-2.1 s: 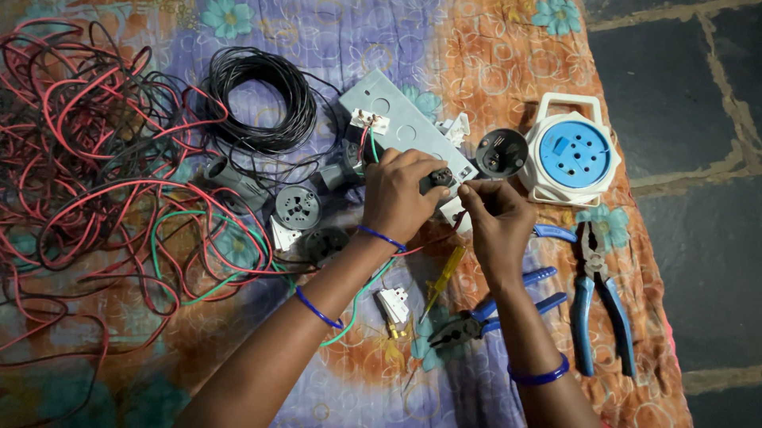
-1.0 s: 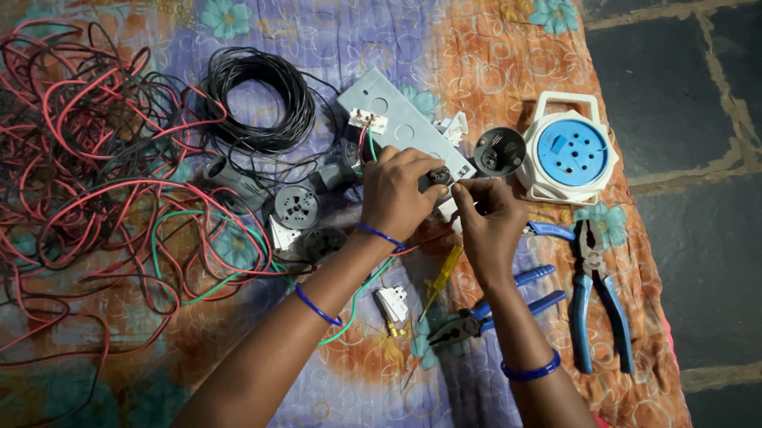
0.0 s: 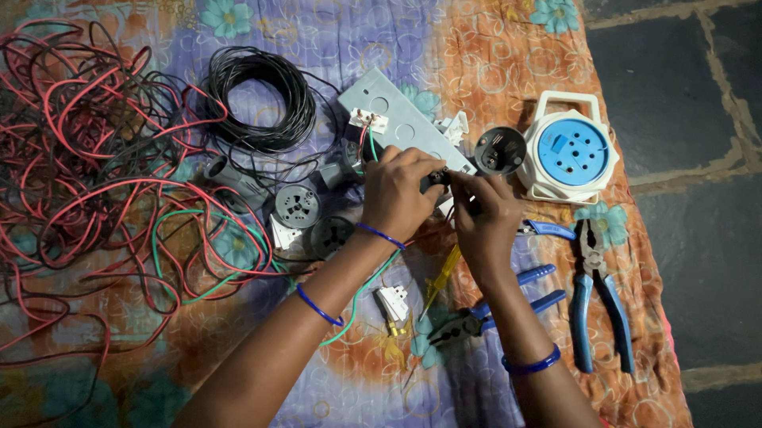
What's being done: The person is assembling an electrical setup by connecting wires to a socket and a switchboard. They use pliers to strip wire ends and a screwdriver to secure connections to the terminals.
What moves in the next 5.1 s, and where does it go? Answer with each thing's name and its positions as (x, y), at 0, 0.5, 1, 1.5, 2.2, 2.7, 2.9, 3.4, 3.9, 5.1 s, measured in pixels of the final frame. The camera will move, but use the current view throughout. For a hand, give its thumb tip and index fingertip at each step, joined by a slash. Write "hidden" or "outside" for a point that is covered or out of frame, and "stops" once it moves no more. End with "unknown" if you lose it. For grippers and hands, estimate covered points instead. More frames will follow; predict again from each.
left hand: (440, 191)/(443, 166) (445, 196)/(451, 161) (449, 192)/(444, 186) (448, 173)/(435, 194) (445, 190)/(440, 190) (442, 179)/(429, 179) (442, 189)/(446, 184) (443, 189)/(441, 192) (439, 193)/(439, 157) (439, 190)/(443, 165)
right hand: (455, 185)/(456, 171) (461, 198)/(463, 186) (461, 201)/(462, 189) (462, 197)/(466, 185) (467, 202)/(464, 191) (465, 197)/(466, 188) (466, 197)/(464, 191) (462, 202)/(464, 193) (466, 186)/(468, 184) (454, 185)/(459, 169)

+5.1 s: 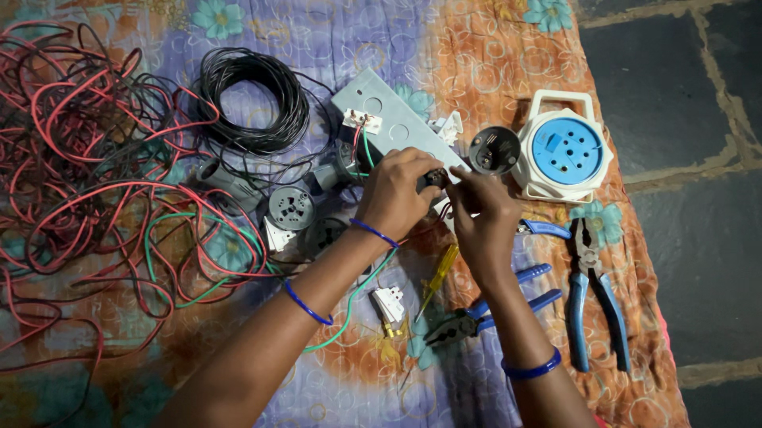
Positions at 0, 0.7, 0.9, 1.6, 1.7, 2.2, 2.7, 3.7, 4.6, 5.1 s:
thin red and black wire: (442, 215) (442, 211) (443, 210) (440, 208) (439, 207) (451, 232) stops
left hand: (435, 191)/(439, 166) (436, 190)/(440, 173) (437, 192)/(440, 174) (434, 192)/(438, 175) (434, 191)/(438, 175) (435, 189)/(438, 171) (442, 195)/(449, 181) (448, 189)/(440, 202) (449, 186)/(447, 187) (440, 180)/(430, 185)
right hand: (450, 187)/(455, 170) (451, 184)/(452, 175) (492, 187)/(487, 181) (473, 201)/(469, 202) (464, 210)/(462, 211) (459, 203)/(457, 202) (454, 202)/(453, 200) (456, 207)/(459, 203) stops

